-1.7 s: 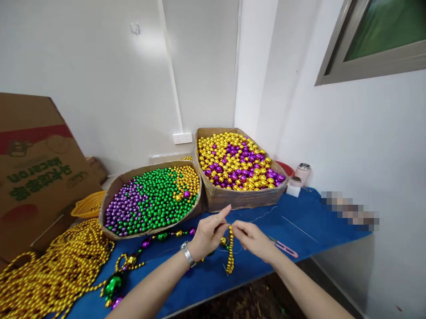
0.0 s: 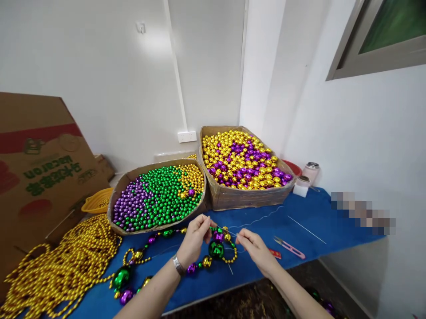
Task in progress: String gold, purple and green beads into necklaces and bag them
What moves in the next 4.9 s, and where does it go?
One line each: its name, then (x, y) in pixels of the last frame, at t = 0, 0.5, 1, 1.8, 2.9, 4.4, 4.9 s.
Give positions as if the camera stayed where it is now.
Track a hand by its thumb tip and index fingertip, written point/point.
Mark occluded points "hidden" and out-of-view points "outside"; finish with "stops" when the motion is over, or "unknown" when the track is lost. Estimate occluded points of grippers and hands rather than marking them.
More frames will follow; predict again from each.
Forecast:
gold, purple and green bead necklace: (215, 250) (217, 250) (216, 241) (203, 221) (212, 250) (216, 239) (215, 257)
left hand: (212, 218)/(213, 227) (224, 224)/(220, 236) (213, 214)/(214, 222) (213, 166)/(212, 174) (215, 196)/(213, 207) (216, 205)/(215, 213) (219, 229)/(217, 238)
right hand: (238, 234)/(239, 245) (238, 227)/(247, 240) (250, 224)/(251, 237) (226, 186)/(236, 195) (223, 203)/(235, 207) (214, 264)/(209, 242) (222, 226)/(220, 228)

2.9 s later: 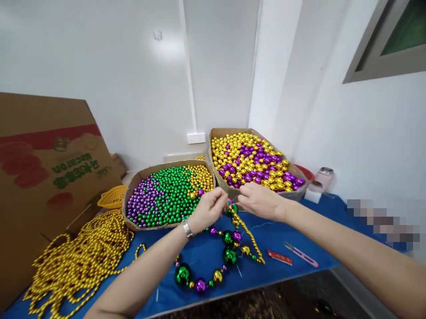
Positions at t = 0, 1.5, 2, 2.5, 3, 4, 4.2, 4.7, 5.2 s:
gold, purple and green bead necklace: (226, 248) (228, 239) (227, 256) (224, 255) (222, 254) (225, 255) stops
left hand: (230, 196)/(227, 207) (228, 205)/(227, 214) (231, 229)/(229, 238) (222, 225)/(222, 234) (221, 228)/(222, 230) (225, 232)/(232, 225) (227, 232)/(231, 231) (207, 218)/(206, 227) (223, 220)/(227, 225)
right hand: (236, 204)/(248, 209) (225, 264)/(220, 242) (234, 227)/(231, 228) (234, 223)/(234, 228) (227, 223)/(227, 230) (232, 224)/(229, 230) (231, 224)/(227, 230) (248, 217)/(247, 227) (240, 222)/(235, 225)

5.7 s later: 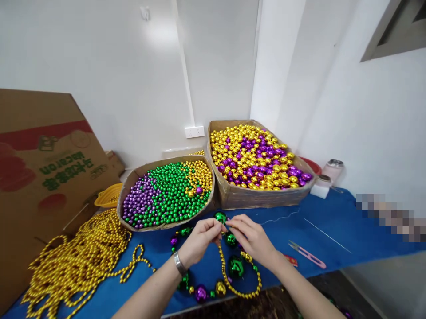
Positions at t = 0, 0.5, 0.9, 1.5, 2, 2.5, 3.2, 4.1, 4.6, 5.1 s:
gold, purple and green bead necklace: (228, 262) (227, 264) (226, 265) (227, 265) (225, 266) (232, 267) (239, 263) stops
pink thread snips: (308, 255) (308, 255) (308, 255) (308, 255) (308, 255) (308, 255) (301, 245) (265, 241) (296, 242) (308, 251)
red lighter: (291, 261) (291, 261) (291, 261) (291, 261) (291, 261) (291, 261) (291, 261) (291, 261) (291, 261) (273, 242)
left hand: (224, 225)/(226, 232) (223, 223)/(225, 230) (223, 226)/(224, 235) (212, 223)/(212, 232) (209, 228)/(208, 238) (233, 225)/(237, 224) (250, 245)/(262, 239) (250, 245)/(259, 228) (246, 244)/(250, 217) (248, 247)/(252, 215)
right hand: (234, 229)/(225, 223) (227, 234)/(222, 232) (222, 231)/(219, 236) (249, 220)/(245, 227) (247, 221)/(251, 231) (236, 228)/(238, 239) (291, 233)/(290, 234) (260, 240)/(254, 245) (290, 238)/(289, 237) (268, 244)/(263, 242)

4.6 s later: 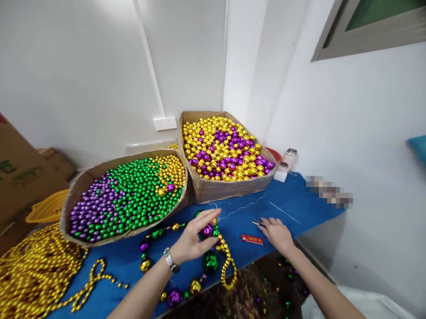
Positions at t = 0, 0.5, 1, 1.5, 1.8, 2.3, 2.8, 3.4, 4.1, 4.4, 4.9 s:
gold, purple and green bead necklace: (209, 260) (210, 261) (209, 263) (209, 263) (210, 266) (210, 270) (212, 281) (210, 278) outside (219, 304) (210, 286)
pink thread snips: (262, 225) (271, 233) stops
red lighter: (252, 239) (242, 231) (234, 228) (232, 230) (233, 232) (245, 239) (249, 259) (249, 259) (249, 259) (249, 259) (245, 247)
left hand: (217, 239)/(221, 211) (219, 242)/(222, 209) (220, 242)/(222, 211) (220, 244)/(223, 211) (221, 243)/(226, 212) (226, 233)/(229, 202) (229, 235)/(240, 219) (225, 233)/(226, 215) (201, 170)/(167, 131) (177, 161)/(140, 123) (198, 215)/(179, 182)
right hand: (258, 222)/(258, 221) (239, 233)/(234, 232) (226, 226)/(232, 232) (224, 230)/(231, 231) (225, 231)/(233, 231) (242, 235)/(244, 239) (246, 233)/(238, 228) (241, 248)/(236, 229) (336, 155)/(302, 176) (255, 226)/(240, 228) (251, 250)/(249, 241)

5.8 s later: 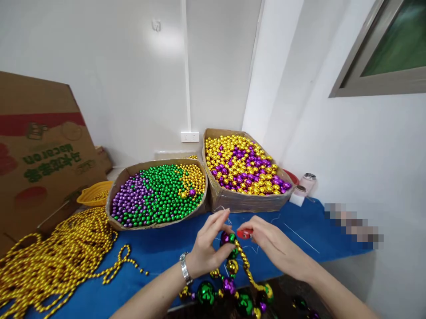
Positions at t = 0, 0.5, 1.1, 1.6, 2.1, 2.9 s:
gold, purple and green bead necklace: (231, 270) (233, 273) (233, 274) (235, 275) (236, 277) (238, 283)
red lighter: (246, 234) (254, 231) (252, 230) (252, 232) (262, 241) (259, 240)
left hand: (231, 244)/(227, 213) (236, 248)/(230, 212) (239, 247)/(232, 211) (240, 247)/(233, 211) (240, 242)/(242, 221) (238, 248)/(249, 235)
right hand: (249, 230)/(242, 236) (244, 231)/(253, 239) (242, 229)/(252, 233) (243, 230)/(254, 232) (249, 238)/(252, 243) (251, 239)/(249, 240)

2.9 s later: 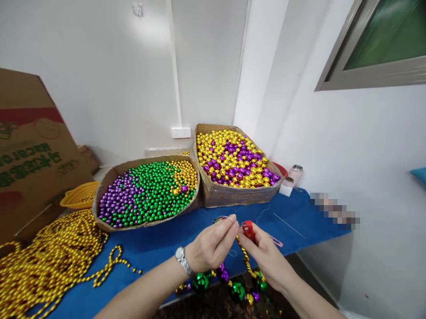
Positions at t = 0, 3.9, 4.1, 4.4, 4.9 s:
red lighter: (248, 231) (261, 244) stops
left hand: (228, 241)/(238, 227) outside outside outside outside

